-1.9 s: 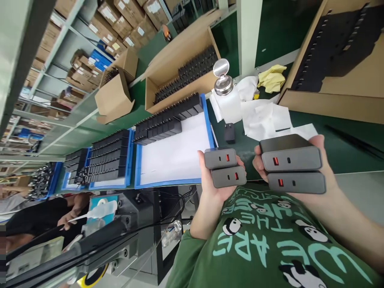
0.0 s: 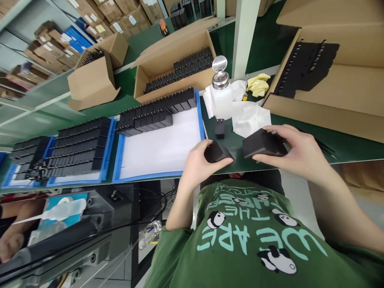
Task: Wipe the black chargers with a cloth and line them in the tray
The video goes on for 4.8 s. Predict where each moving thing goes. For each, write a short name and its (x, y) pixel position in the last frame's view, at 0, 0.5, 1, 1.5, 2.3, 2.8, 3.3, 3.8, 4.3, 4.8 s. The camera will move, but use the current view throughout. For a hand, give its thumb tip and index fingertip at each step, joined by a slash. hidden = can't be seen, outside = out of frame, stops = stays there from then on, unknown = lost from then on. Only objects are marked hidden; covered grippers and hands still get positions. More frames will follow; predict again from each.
black charger: (211, 154) (221, 153) (218, 154) (215, 156) hidden hidden (227, 154) hidden hidden hidden
black charger: (220, 152) (232, 151) (232, 152) (225, 153) (228, 154) (224, 157) (239, 153) (239, 153) (230, 154) (226, 153)
black charger: (257, 145) (244, 149) (244, 150) (244, 149) (244, 150) (247, 151) (252, 152) (253, 152) (258, 152) (258, 151)
black charger: (274, 146) (256, 146) (254, 147) (256, 151) (256, 151) (262, 153) (262, 154) (263, 155) hidden hidden
left hand: (231, 157)/(218, 147) (227, 167)/(220, 133) (232, 162)/(229, 142) (228, 161)/(226, 144) (231, 165)/(229, 139) (233, 175)/(225, 146) (237, 165)/(232, 143) (246, 162)/(237, 146) (242, 170)/(225, 142) (243, 166)/(229, 141)
right hand: (255, 153)/(256, 133) (248, 161)/(249, 130) (239, 162)/(239, 140) (241, 160)/(241, 142) (244, 159)/(241, 143) (249, 158)/(245, 144) (244, 164)/(244, 138) (248, 162)/(245, 143) (255, 160)/(257, 139) (250, 165)/(257, 136)

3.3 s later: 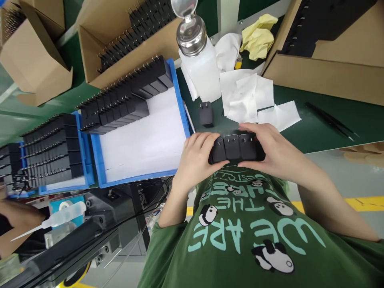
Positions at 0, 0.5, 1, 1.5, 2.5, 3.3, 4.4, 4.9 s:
black charger: (232, 147) (231, 148) (217, 157) (213, 156) (218, 149) (216, 151) (226, 155) (226, 155)
black charger: (248, 146) (248, 148) (255, 157) (254, 157) (230, 145) (230, 147) (209, 172) (203, 164)
black charger: (260, 148) (261, 149) hidden hidden (244, 142) (245, 145) stops
white wiping cloth: (282, 116) (282, 116) (282, 116) (282, 116) (277, 119) (278, 119) (278, 119) (276, 122)
left hand: (230, 161)/(222, 136) (240, 159)/(228, 139) (234, 179)/(210, 143) (236, 170)/(216, 140) (234, 160)/(224, 134) (229, 155)/(225, 134) (217, 199)/(201, 156) (210, 184)/(194, 149)
right hand: (238, 161)/(237, 128) (242, 159)/(239, 135) (250, 163)/(253, 139) (244, 171)/(254, 137) (267, 131)/(271, 126) (232, 159)/(227, 136) (345, 145)/(335, 98) (271, 136)/(267, 129)

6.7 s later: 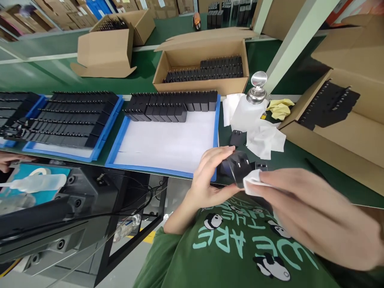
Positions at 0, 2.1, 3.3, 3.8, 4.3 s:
black charger: (240, 168) (251, 173) (259, 181) (267, 174) (277, 173)
white wiping cloth: (254, 182) (258, 184) hidden (294, 161) (294, 161)
left hand: (246, 190)/(233, 152) (262, 201)/(248, 157) (265, 209)/(254, 160) (267, 201)/(265, 152) (279, 202)/(279, 151)
right hand: (281, 193)/(254, 185) (278, 209)/(272, 191) unknown

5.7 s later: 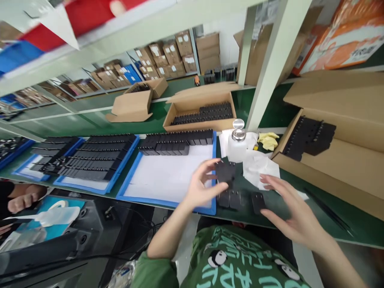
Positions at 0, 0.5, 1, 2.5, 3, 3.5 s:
black charger: (223, 198) (223, 198) (223, 198) (240, 198) (245, 200) (272, 181)
black charger: (235, 200) (235, 200) (235, 200) (257, 199) (266, 202) (292, 187)
black charger: (224, 171) (189, 101) hidden hidden hidden hidden
black charger: (258, 202) (258, 202) (258, 202) (281, 203) (291, 205) (322, 193)
left hand: (226, 184)/(218, 158) (195, 90)/(191, 92) (208, 91)/(204, 90) (205, 207)/(208, 196) (244, 234)/(235, 180) outside

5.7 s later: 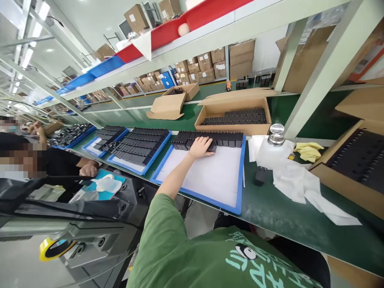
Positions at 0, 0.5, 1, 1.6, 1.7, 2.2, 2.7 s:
white wiping cloth: (333, 210) (333, 210) (333, 210) (333, 210) (333, 210) (326, 205) (326, 205)
row of three black chargers: (207, 146) (206, 147) (214, 148) (292, 214) (287, 214) stops
left hand: (214, 148)/(213, 141) (214, 153)/(210, 142) (226, 155)/(219, 144) (311, 244)/(300, 198) (295, 237)/(289, 189) (273, 228)/(275, 185) (273, 222)/(267, 181)

